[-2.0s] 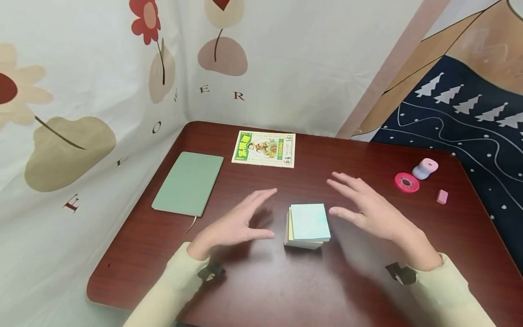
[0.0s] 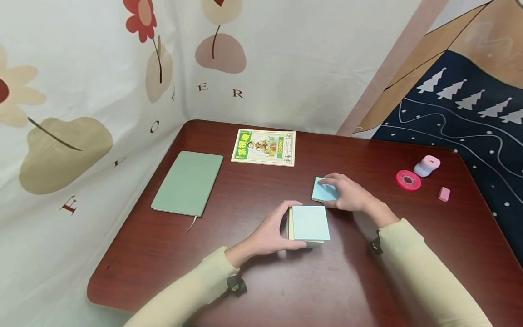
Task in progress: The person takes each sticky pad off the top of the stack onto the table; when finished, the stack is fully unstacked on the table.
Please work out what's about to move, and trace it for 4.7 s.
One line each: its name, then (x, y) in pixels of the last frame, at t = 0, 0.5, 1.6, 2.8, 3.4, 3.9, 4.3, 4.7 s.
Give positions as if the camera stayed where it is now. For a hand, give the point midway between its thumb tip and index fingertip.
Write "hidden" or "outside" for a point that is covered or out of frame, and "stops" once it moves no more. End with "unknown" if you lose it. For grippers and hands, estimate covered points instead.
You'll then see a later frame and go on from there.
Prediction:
blue sticky note pad: (311, 223) (311, 223) (307, 228) (358, 197) stops
right hand: (315, 193) (315, 192) (290, 234) (344, 200) (344, 201) (332, 196) (295, 223) (290, 229)

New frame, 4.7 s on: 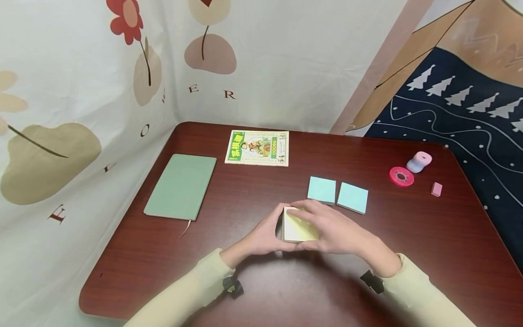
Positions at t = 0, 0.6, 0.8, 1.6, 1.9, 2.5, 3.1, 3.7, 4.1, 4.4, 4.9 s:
yellow sticky note pad: (301, 224) (325, 214) (351, 206) (383, 207) stops
blue sticky note pad: hidden (300, 226) (300, 226) (300, 226) (300, 226) (300, 226) (299, 226) (325, 219) (397, 212) (418, 221) (416, 225)
right hand: (285, 230) (309, 218) (336, 210) (370, 212) (370, 211) (317, 219) (280, 233) (307, 224) (379, 214) (401, 223) (400, 227)

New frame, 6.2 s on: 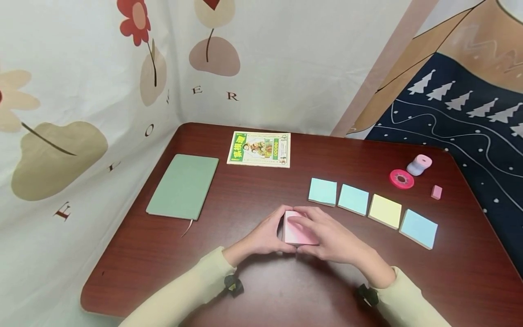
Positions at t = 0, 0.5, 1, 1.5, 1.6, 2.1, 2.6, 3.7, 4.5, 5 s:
pink sticky note pad: (301, 228) (304, 229) (342, 225) (351, 229) stops
pink sticky note pad: hidden hidden (300, 229) (300, 229) (300, 229) (300, 229) (299, 229) (380, 234) (382, 239) (383, 239)
right hand: (286, 235) (288, 235) (327, 230) (336, 234) (336, 233) (330, 228) (286, 232) (362, 238) (367, 243) (339, 234)

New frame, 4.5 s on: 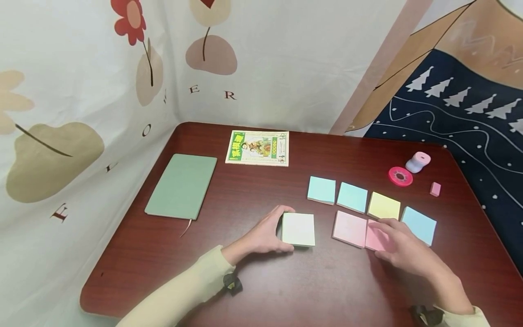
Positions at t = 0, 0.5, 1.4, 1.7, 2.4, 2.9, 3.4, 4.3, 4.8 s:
green sticky note pad: (298, 229) (298, 229) (299, 229) (326, 230) (415, 253) (417, 258) stops
yellow sticky note pad: hidden hidden hidden (297, 229) (297, 229) (297, 229) (297, 229) (297, 229) (320, 216)
right hand: (366, 241) (338, 233) (286, 234) (313, 235) (401, 258) (403, 265) (393, 252) (289, 236) (310, 221)

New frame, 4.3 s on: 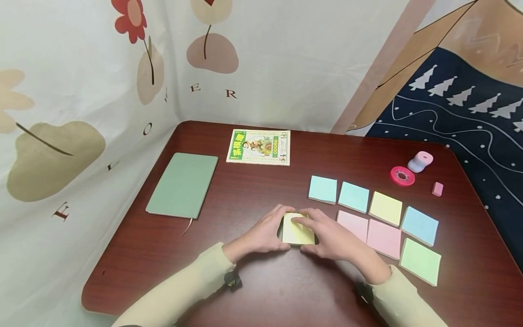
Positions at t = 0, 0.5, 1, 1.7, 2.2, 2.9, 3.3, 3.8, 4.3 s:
yellow sticky note pad: (298, 229) (321, 216) (347, 168) stops
yellow sticky note pad: hidden (299, 230) (299, 230) (299, 230) (299, 230) (298, 229) (307, 229) (331, 261) (332, 270)
right hand: (290, 236) (311, 220) (341, 172) (338, 171) (321, 183) (287, 236) (295, 235) (319, 267) (320, 277)

